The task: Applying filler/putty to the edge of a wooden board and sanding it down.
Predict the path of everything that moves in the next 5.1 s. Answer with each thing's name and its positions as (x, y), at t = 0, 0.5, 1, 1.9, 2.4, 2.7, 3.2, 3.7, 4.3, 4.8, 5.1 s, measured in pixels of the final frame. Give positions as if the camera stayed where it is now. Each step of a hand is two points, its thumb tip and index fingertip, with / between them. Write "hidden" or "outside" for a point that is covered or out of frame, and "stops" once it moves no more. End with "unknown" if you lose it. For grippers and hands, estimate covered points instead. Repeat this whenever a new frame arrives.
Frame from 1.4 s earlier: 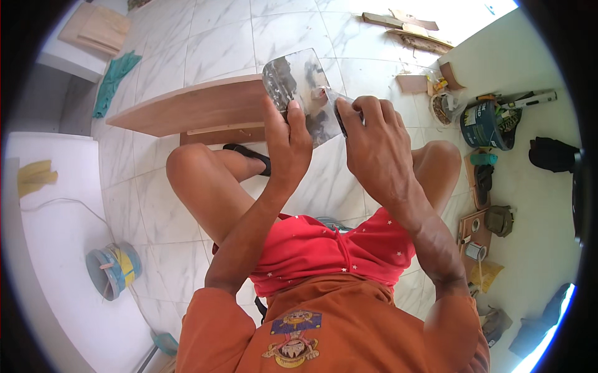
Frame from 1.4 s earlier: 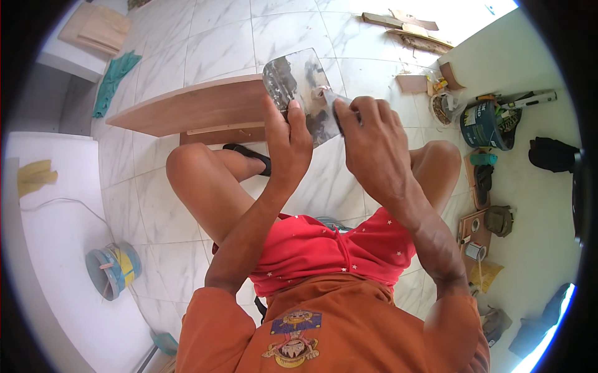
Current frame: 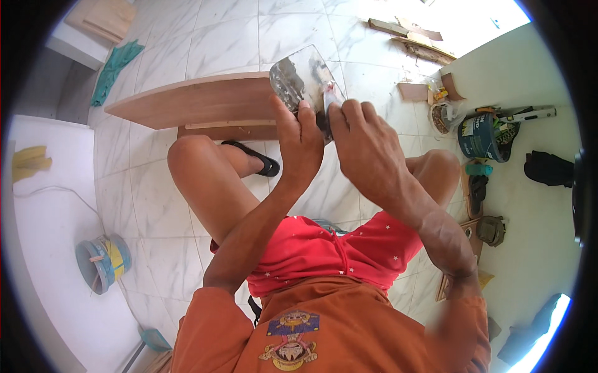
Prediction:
putty-stained metal scraper plate: (306, 89) (306, 89) (305, 89) (304, 85) (301, 86) (302, 85) (303, 91) (314, 98) (319, 101) (317, 102) (322, 100)
dark metal scraper blade: (332, 100) (332, 101) (336, 108) (336, 103) (335, 100) (331, 94) (344, 100) (363, 89) (361, 100) (366, 100) (376, 95)
left hand: (303, 103)/(289, 84) (303, 102)/(292, 86) (304, 101)/(295, 86) (301, 102)/(290, 89) (301, 102)/(294, 90) (301, 101)/(290, 87) (295, 97)/(287, 81) (294, 92)/(301, 88) (298, 94)/(305, 85) (299, 95)/(306, 86) (302, 94)/(311, 87)
right hand: (347, 133)/(346, 109) (351, 135)/(348, 111) (355, 133)/(350, 105) (349, 127)/(347, 100) (349, 125)/(345, 103) (347, 128)/(340, 101) (363, 123)/(346, 96) (380, 122)/(352, 93) (381, 136)/(349, 101) (392, 149)/(360, 103) (394, 153)/(363, 102)

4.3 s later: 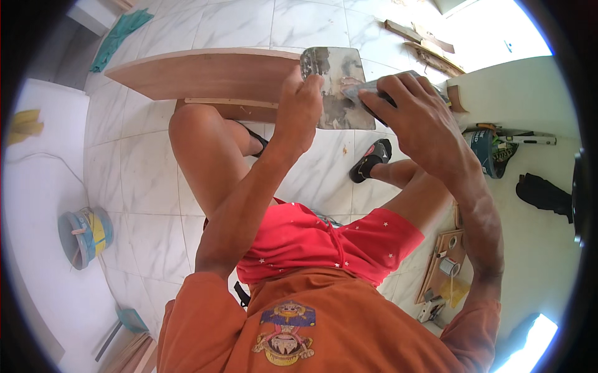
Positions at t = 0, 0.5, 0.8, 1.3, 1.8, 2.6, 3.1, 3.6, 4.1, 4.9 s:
putty-stained metal scraper plate: (336, 88) (334, 88) (340, 87) (340, 88) (341, 89) (340, 93) (335, 86) (332, 75) (326, 63) (320, 60)
dark metal scraper blade: (381, 93) (387, 94) (397, 92) (398, 91) (394, 94) (375, 100) (375, 99) (379, 109) (371, 89) (357, 71)
left hand: (316, 77)/(324, 70) (318, 79)/(324, 72) (321, 78)/(329, 72) (319, 77)/(327, 73) (321, 79)/(328, 73) (324, 84)/(331, 76) (323, 81)/(321, 73) (324, 80)/(312, 62) (319, 79)/(304, 59) (313, 79)/(304, 61)
right hand: (394, 132)/(371, 92) (404, 146)/(383, 96) (405, 150)/(386, 95) (406, 153)/(387, 96) (404, 156)/(383, 102) (397, 133)/(380, 97) (396, 149)/(380, 99) (385, 123)/(379, 103) (375, 114)/(375, 86) (373, 110)/(372, 84)

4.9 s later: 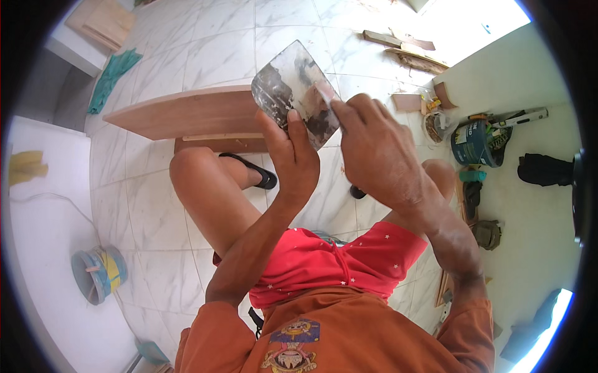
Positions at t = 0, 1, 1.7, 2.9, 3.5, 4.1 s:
putty-stained metal scraper plate: (295, 93) (298, 105) (308, 110) (314, 115) (297, 82) (328, 106)
dark metal scraper blade: (331, 98) (356, 116) (348, 103) (367, 111) (351, 159) (340, 157)
left hand: (291, 114)/(281, 96) (285, 104)/(287, 100) (291, 105)/(295, 92) (295, 105)/(305, 92) (278, 100)/(268, 90) (316, 133)/(308, 119)
right hand: (352, 133)/(347, 108) (382, 158)/(351, 115) (376, 125)/(348, 103) (385, 141)/(357, 113) (362, 149)/(354, 150) (354, 142)/(344, 153)

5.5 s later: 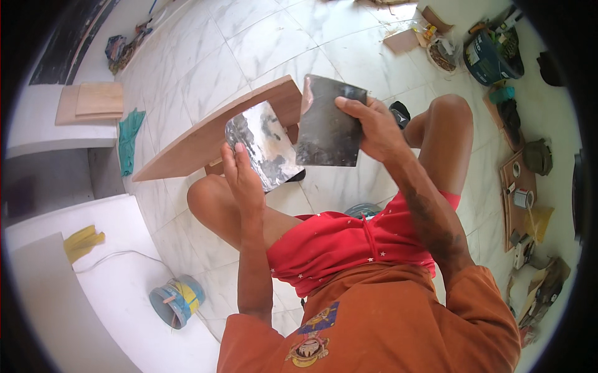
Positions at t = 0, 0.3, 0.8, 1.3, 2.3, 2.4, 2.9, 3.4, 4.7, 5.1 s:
putty-stained metal scraper plate: (264, 145) (273, 142) (279, 133) (301, 119) (500, 125) (500, 121) (507, 131) (516, 158) (522, 170) (527, 177)
dark metal scraper blade: (331, 121) (300, 111) (334, 125) (392, 127) (516, 129) (514, 125) (516, 136) (525, 163) (531, 174) hidden
long wooden stick: (534, 219) (534, 219) (534, 219) (534, 219) (534, 219) (534, 219) (528, 224) (538, 237) (531, 236) (533, 243)
left hand: (242, 143)/(245, 138) (257, 136)/(260, 127) (260, 125)/(264, 115) (285, 111)/(277, 96) (506, 111)/(499, 106) (507, 111)/(500, 108) (512, 122)/(506, 122) (521, 150)/(517, 150) (525, 162)/(523, 162) (530, 170)/(529, 170)
right hand: (341, 99)/(330, 99) (335, 132)/(314, 104) (349, 139)/(323, 124) (403, 130)/(393, 119) (527, 192)/(521, 184) (524, 212)/(522, 207) (528, 219)/(524, 219) (539, 236)/(535, 234) (532, 238)/(529, 235) (534, 246)/(532, 242)

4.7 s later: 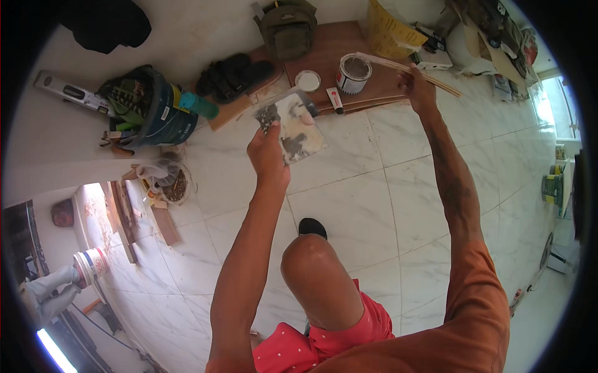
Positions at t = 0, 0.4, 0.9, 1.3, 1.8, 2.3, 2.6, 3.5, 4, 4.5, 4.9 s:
putty-stained metal scraper plate: (292, 128) (310, 87) (317, 68) (316, 68) (319, 66) (315, 65) (310, 66) (274, 106) (198, 247) outside outside
dark metal scraper blade: (299, 99) hidden hidden hidden hidden hidden hidden (284, 76) (194, 182) outside outside
long wooden stick: (409, 71) (419, 68) (414, 64) (415, 66) (425, 90) (417, 97) (412, 102) (383, 69) (388, 81) stops
left hand: (276, 124)/(279, 118) (298, 79)/(299, 77) (307, 59)/(308, 58) (304, 60)/(306, 57) (304, 58)/(308, 56) (301, 57)/(305, 58) (296, 57)/(300, 57) (254, 99)/(260, 94) (169, 249)/(178, 227) outside outside
right hand: (412, 65)/(405, 68) (426, 66)/(418, 67) (432, 61)/(419, 62) (419, 61)/(410, 60) (413, 94)/(406, 74) (408, 103)/(398, 86) (406, 106)/(393, 91) (376, 67)/(377, 70) (199, 207)/(195, 198) outside outside

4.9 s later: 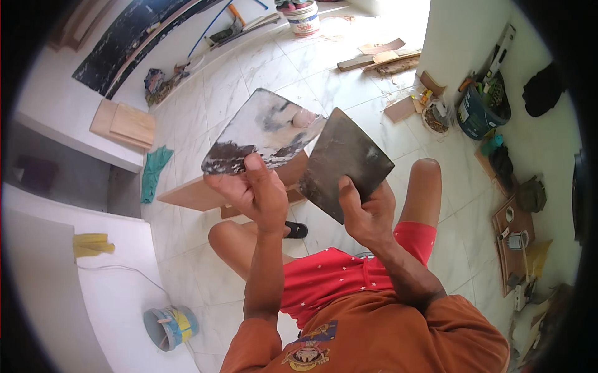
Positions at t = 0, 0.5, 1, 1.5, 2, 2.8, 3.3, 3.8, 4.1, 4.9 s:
putty-stained metal scraper plate: (263, 133) (250, 204) (264, 176) (276, 173) (276, 172) (271, 176) (269, 172) (245, 169) (239, 170) (246, 169)
dark metal scraper blade: (344, 164) (287, 164) (294, 172) (321, 142) (299, 169) (317, 174) (299, 153) (286, 170) (276, 166) (291, 162)
left hand: (248, 156)/(221, 148) (257, 230)/(235, 225) (264, 192)/(261, 187) (246, 172)/(253, 167) (260, 168)/(264, 159) (250, 164)/(254, 153) (246, 165)/(245, 156) (234, 174)/(225, 172) (233, 178)/(223, 177) (233, 176)/(226, 173)
right hand: (342, 180)/(339, 175) (281, 192)/(272, 184) (297, 179)/(289, 171) (331, 157)/(320, 149) (325, 175)/(286, 166) (317, 163)/(310, 166) (323, 162)/(296, 149) (320, 184)/(287, 159) (302, 180)/(280, 157) (309, 174)/(285, 159)

